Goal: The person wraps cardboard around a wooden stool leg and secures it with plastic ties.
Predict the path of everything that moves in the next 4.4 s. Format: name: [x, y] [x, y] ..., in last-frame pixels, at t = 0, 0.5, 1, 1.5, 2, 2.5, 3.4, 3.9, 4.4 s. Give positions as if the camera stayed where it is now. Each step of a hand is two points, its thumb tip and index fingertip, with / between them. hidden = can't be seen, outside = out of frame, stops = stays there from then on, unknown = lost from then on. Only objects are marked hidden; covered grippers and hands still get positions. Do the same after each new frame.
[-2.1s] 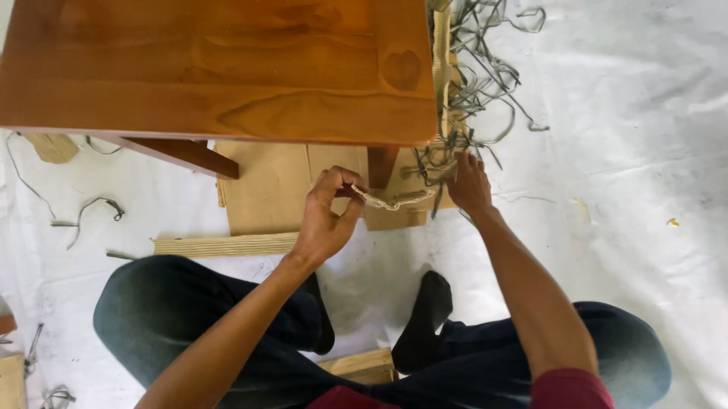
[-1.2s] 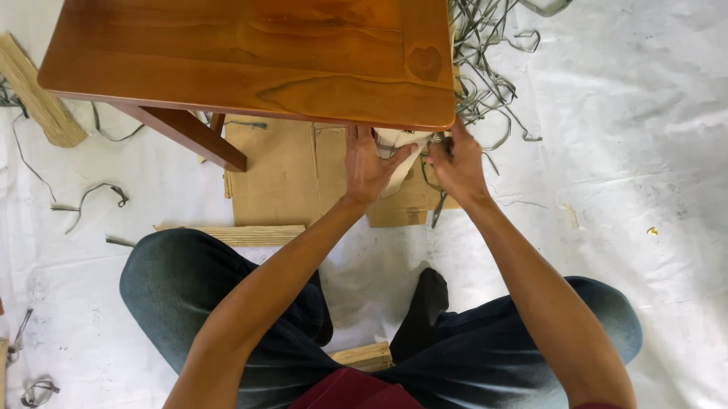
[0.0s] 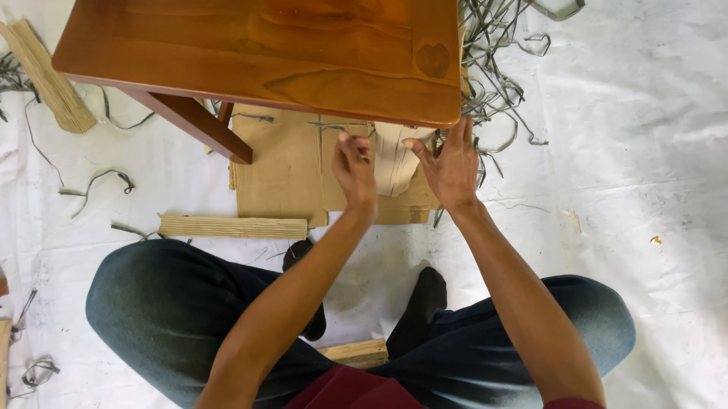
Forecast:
gray plastic tie: [370, 136] [401, 147] [387, 158] [394, 148] [396, 155] [400, 162] [417, 153] stops
left hand: [342, 133]/[364, 144] [390, 155]/[399, 153] [392, 181]/[396, 174] [415, 185]/[425, 167] [388, 161]/[389, 154] [387, 160]/[398, 148] [390, 151]/[392, 153] [379, 155]/[381, 155] [391, 165]/[392, 162]
right hand: [404, 144]/[444, 112] [415, 152]/[419, 149] [407, 162]/[403, 155] [399, 168]/[392, 146] [406, 155]/[399, 145] [413, 168]/[406, 160] [443, 152]/[435, 158] [424, 158]/[416, 155] [440, 156]/[430, 157]

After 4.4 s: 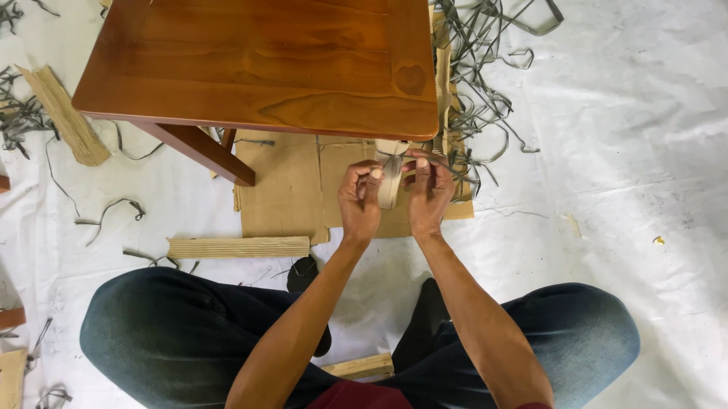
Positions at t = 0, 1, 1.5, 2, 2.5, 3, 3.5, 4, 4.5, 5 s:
small corrugated cardboard piece: [389, 173] [389, 173] [389, 173] [389, 173] [389, 173] [380, 161] stops
gray plastic tie: hidden hidden hidden hidden hidden hidden [434, 203] [434, 176] [398, 159] [388, 179]
left hand: [378, 173]/[379, 170] [384, 157]/[392, 148] [401, 166]/[398, 162] [399, 155]/[399, 158] [377, 150]/[375, 150] [387, 178]/[369, 155] [376, 201]/[359, 175] [344, 168]/[347, 161] [351, 163]/[350, 165] [362, 184]/[363, 184]
right hand: [422, 160]/[414, 162] [398, 166]/[396, 161] [410, 168]/[415, 160] [405, 165]/[412, 165] [409, 162]/[419, 160] [384, 180]/[396, 168] [427, 218]/[437, 205] [407, 159]/[407, 152] [406, 167]/[403, 164] [394, 183]/[389, 171]

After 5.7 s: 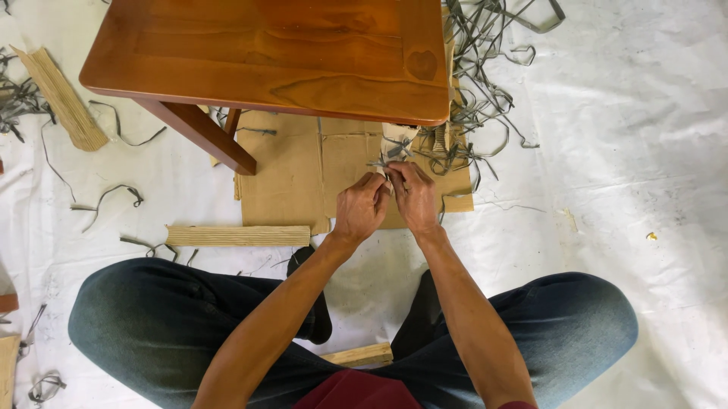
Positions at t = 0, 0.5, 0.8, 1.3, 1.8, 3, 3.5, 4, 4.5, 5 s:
gray plastic tie: [384, 167] [380, 167] [384, 169] [393, 166] [395, 162] [401, 158] [398, 163] [392, 176] [394, 168] [396, 166]
left hand: [386, 186]/[381, 186] [365, 167]/[374, 156] [376, 168]/[376, 161] [391, 167]/[392, 178] [367, 161]/[366, 169] [392, 165]/[388, 159] [391, 166]/[389, 167] stops
right hand: [391, 171]/[392, 165] [386, 173]/[383, 170] [389, 177]/[385, 168] [396, 179]/[397, 175] [425, 161]/[423, 169] [413, 161]/[407, 165] [409, 165]/[404, 171] [396, 185]/[390, 183] [398, 169]/[393, 174] [398, 178]/[400, 175]

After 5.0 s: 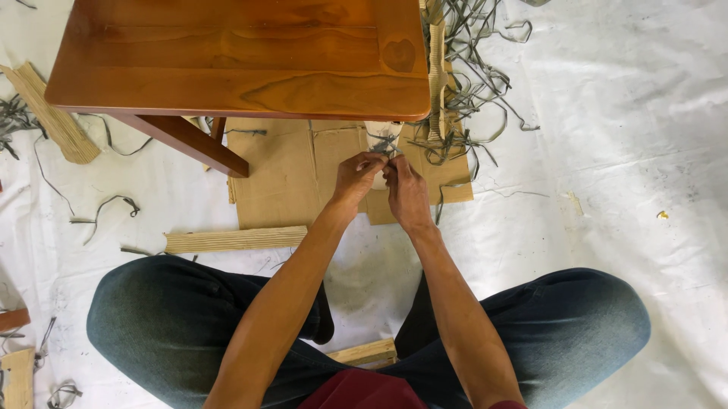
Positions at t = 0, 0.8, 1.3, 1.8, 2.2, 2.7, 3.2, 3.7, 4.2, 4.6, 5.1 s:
gray plastic tie: [388, 157] [387, 159] [389, 156] [387, 158] [387, 155] [388, 155] [381, 148] [388, 141] [389, 146] [379, 168] [379, 168]
gray plastic tie: [440, 203] [440, 203] [440, 203] [440, 203] [440, 203] [440, 203] [440, 203] [440, 203] [440, 203] [438, 221] [446, 132]
left hand: [383, 161]/[385, 161] [387, 161]/[384, 161] [387, 162]/[386, 161] [384, 160]/[385, 162] [378, 158]/[380, 157] [383, 160]/[380, 160] [385, 152]/[369, 143] [385, 145]/[380, 141] [381, 149]/[374, 142] [347, 173]/[342, 168] [338, 167]/[332, 158]
right hand: [391, 169]/[393, 166] [397, 160]/[396, 169] [396, 160]/[401, 160] [394, 168]/[392, 161] [390, 165]/[392, 158] [395, 158]/[397, 166] [400, 156]/[414, 144] [390, 149]/[398, 138] [395, 154]/[400, 141] [455, 199]/[468, 211] [450, 135]/[452, 131]

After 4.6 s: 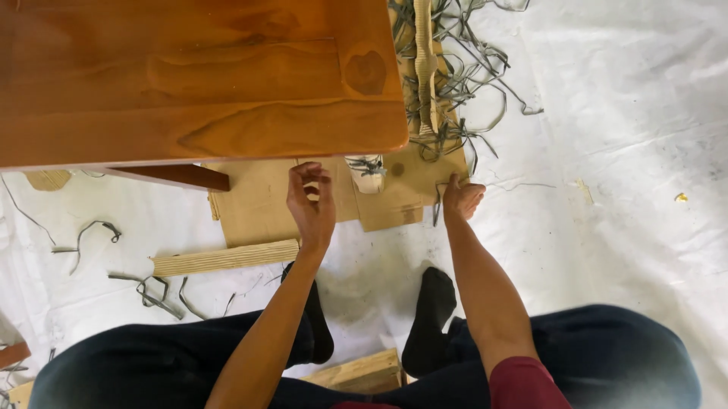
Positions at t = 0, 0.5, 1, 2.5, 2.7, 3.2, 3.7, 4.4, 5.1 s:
gray plastic tie: [438, 200] [438, 105] [387, 152] [359, 184] [353, 193] [358, 197] [372, 170] [359, 176] [371, 178]
left hand: [325, 172]/[319, 167] [321, 155]/[315, 145] [331, 158]/[330, 160] [354, 190]/[350, 192] [340, 178]/[348, 174] [357, 177]/[361, 185] [330, 174]/[333, 173] [329, 168]/[326, 173] [368, 178]/[365, 180]
right hand: [456, 176]/[470, 187] [444, 108]/[445, 103] [389, 149]/[388, 147] [362, 197]/[354, 187] [356, 197]/[350, 193] [364, 191]/[362, 186] [400, 168]/[391, 172] [374, 178]/[380, 182] [383, 174]/[379, 178]

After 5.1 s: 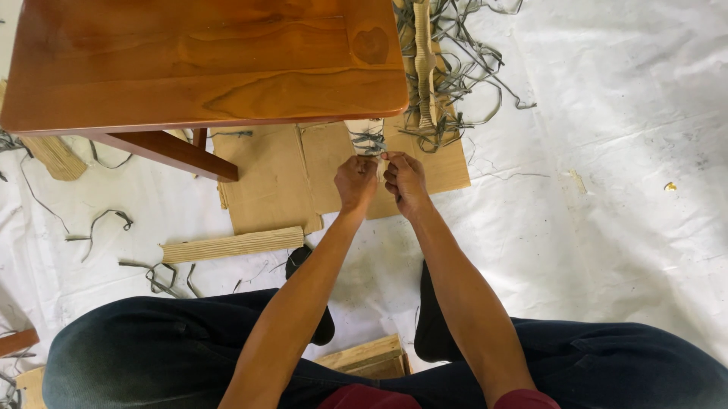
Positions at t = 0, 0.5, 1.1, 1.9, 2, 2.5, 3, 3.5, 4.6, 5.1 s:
gray plastic tie: hidden hidden hidden hidden hidden [460, 148] [454, 146] [445, 132] [393, 141] [349, 148]
left hand: [375, 160]/[372, 163] [370, 155]/[374, 160] [372, 160]/[370, 159] [362, 165]/[356, 161] [353, 168]/[349, 163] [339, 183]/[337, 177] [336, 173]/[335, 165] [339, 156]/[336, 151] [350, 145]/[354, 138] [335, 169]/[336, 167]
right hand: [390, 154]/[386, 158] [372, 173]/[366, 177] [383, 162]/[378, 166] [431, 159]/[426, 162] [437, 171]/[438, 169] [446, 164]/[449, 156] [443, 163]/[441, 151] [426, 137]/[428, 133] [383, 131]/[381, 126] [386, 177]/[388, 171]

